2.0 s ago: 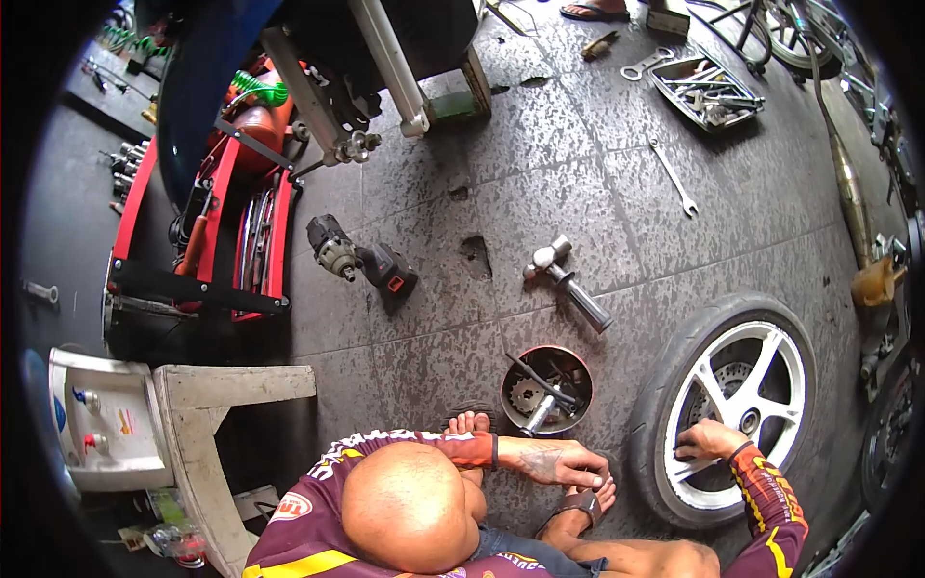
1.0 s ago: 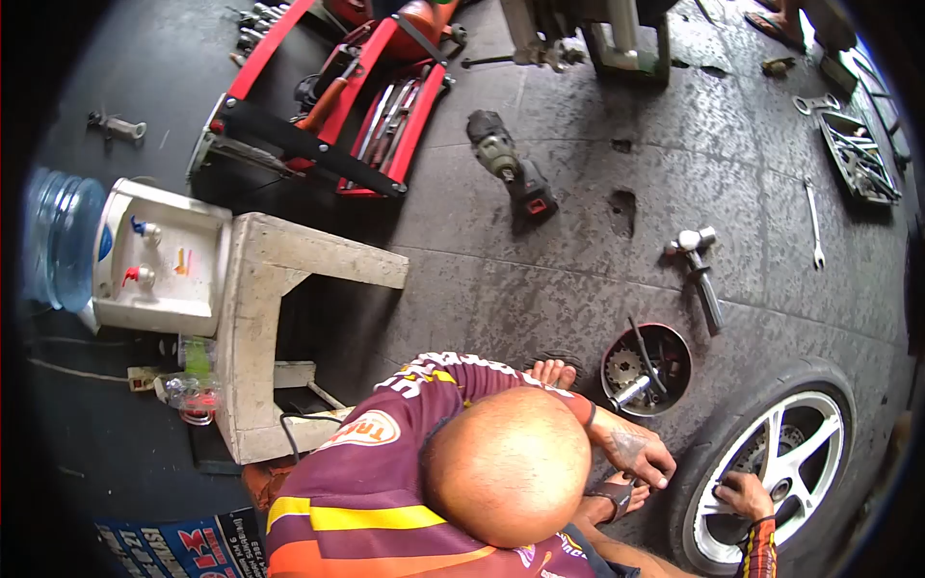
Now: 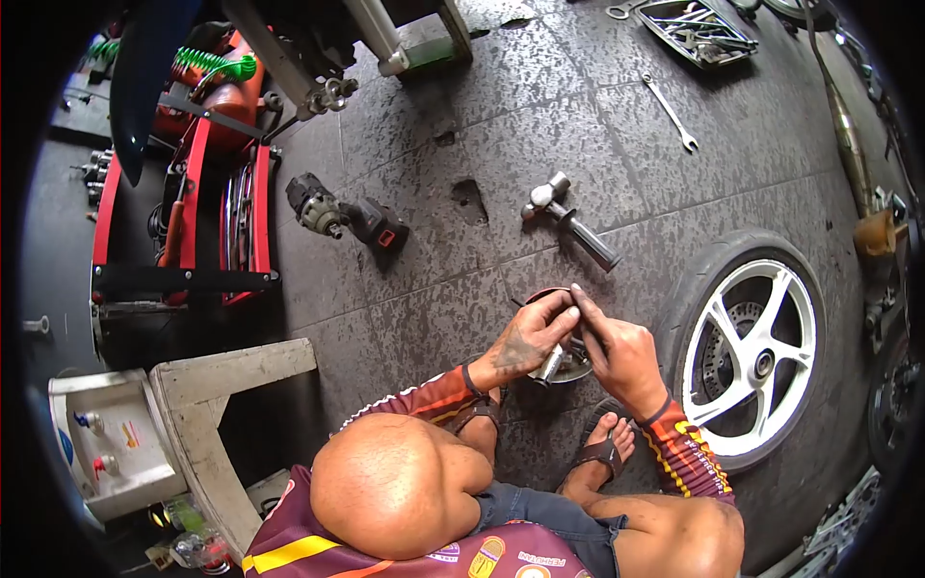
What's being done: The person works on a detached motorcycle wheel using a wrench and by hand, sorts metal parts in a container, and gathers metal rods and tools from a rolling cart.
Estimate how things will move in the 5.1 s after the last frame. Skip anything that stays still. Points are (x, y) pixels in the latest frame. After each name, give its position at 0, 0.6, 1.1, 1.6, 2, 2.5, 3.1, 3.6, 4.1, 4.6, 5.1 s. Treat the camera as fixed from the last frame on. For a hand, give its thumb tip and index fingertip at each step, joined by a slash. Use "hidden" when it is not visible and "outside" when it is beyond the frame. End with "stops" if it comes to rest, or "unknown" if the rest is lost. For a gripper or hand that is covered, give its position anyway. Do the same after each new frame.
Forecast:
small bent metal wrench: (575, 312) (623, 432) (646, 506) (646, 506) (646, 506) (646, 506) (646, 506) (646, 506) (646, 506) (646, 506) hidden
left hand: (576, 312)/(587, 309) (471, 218)/(462, 209) (529, 196)/(519, 181) (697, 375)/(719, 367) (700, 380)/(708, 374) (700, 380)/(701, 375) (697, 379)/(701, 374) (700, 392)/(696, 382) stops
right hand: (589, 332)/(580, 287) (726, 454)/(732, 436) (657, 515)/(656, 517) (714, 486)/(711, 489) (716, 395)/(720, 385) (716, 392)/(717, 381) (715, 390)/(710, 377) (725, 390)/(723, 373) (718, 393)/(717, 393) stops

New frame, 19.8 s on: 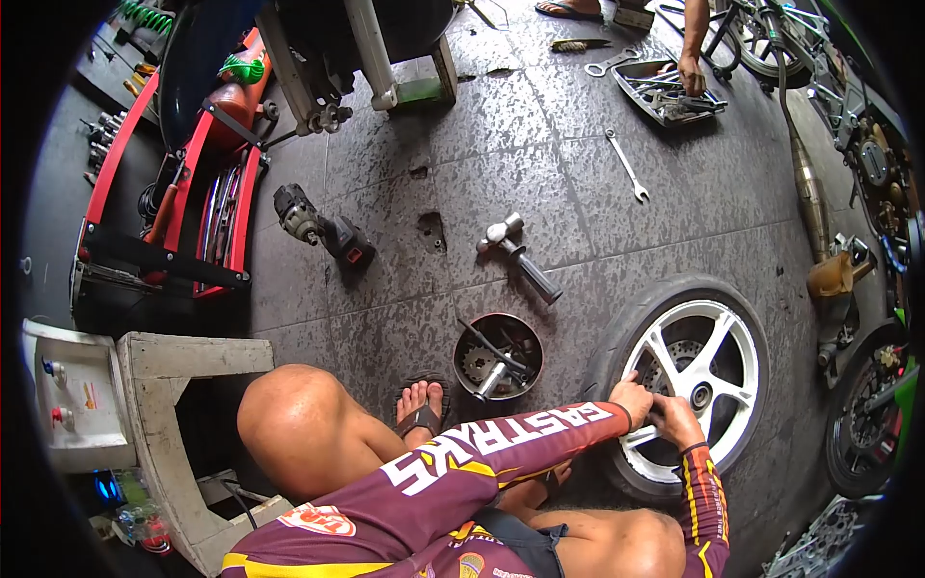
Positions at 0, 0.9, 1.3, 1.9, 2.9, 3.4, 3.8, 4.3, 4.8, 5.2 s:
cordless impact wrench: (324, 228) (324, 228) (324, 228) (324, 228) (377, 196) (571, 71) (574, 56) (577, 66) (554, 52) (554, 52)
left hand: (642, 409)/(635, 412) (717, 344)/(712, 347) (662, 254)/(660, 258) (332, 305)/(337, 321) (364, 325)/(368, 328) (383, 318)/(384, 323) (366, 339)/(368, 343) (374, 322)/(377, 325) (380, 314)/(385, 317) (351, 264)/(359, 265)
right hand: (651, 418)/(654, 407) (734, 389)/(737, 371) (646, 303)/(662, 289) (314, 229)/(331, 189) (370, 193)/(332, 122) (571, 57)/(580, 23) (575, 35)/(593, 15) (581, 38)/(600, 20) (584, 34)/(586, 27) (373, 251)/(381, 251)

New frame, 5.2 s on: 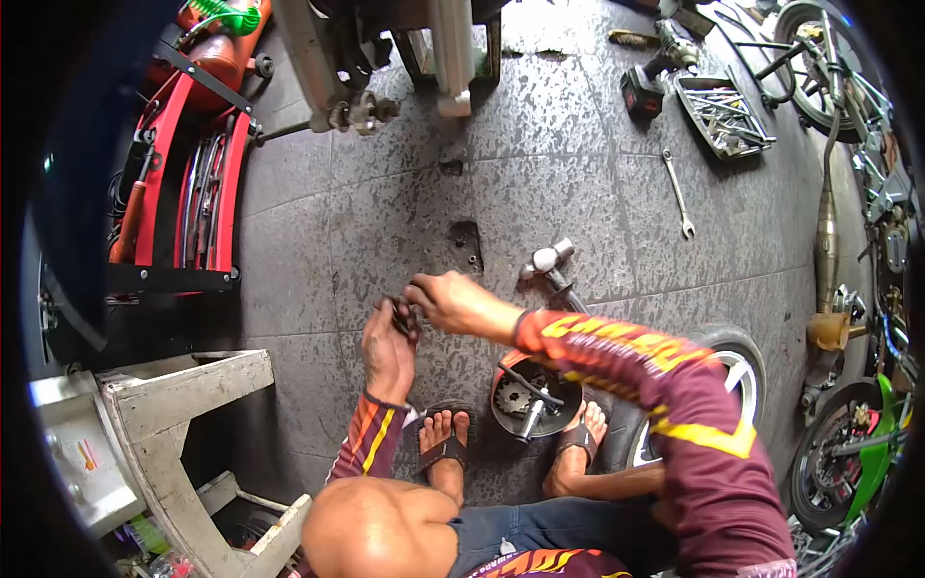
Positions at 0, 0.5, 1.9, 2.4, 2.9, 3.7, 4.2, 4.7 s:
short black rubber hose: (528, 383) (528, 383) (528, 383) (528, 383) (528, 383) (528, 383) (536, 379) (546, 366)
left hand: (382, 302)/(392, 303) (410, 274)/(412, 269) (439, 272)/(449, 282) (437, 287)/(443, 291) (451, 374)/(459, 387) (461, 374)/(469, 386) (487, 402)/(484, 393) (475, 407)/(474, 398)
right hand: (415, 295)/(422, 290) (479, 243)/(483, 246) (447, 272)/(462, 268) (498, 356)/(519, 346) (559, 422)/(561, 410) (538, 381)/(549, 374) (565, 425)/(562, 416) (551, 418)/(557, 418)

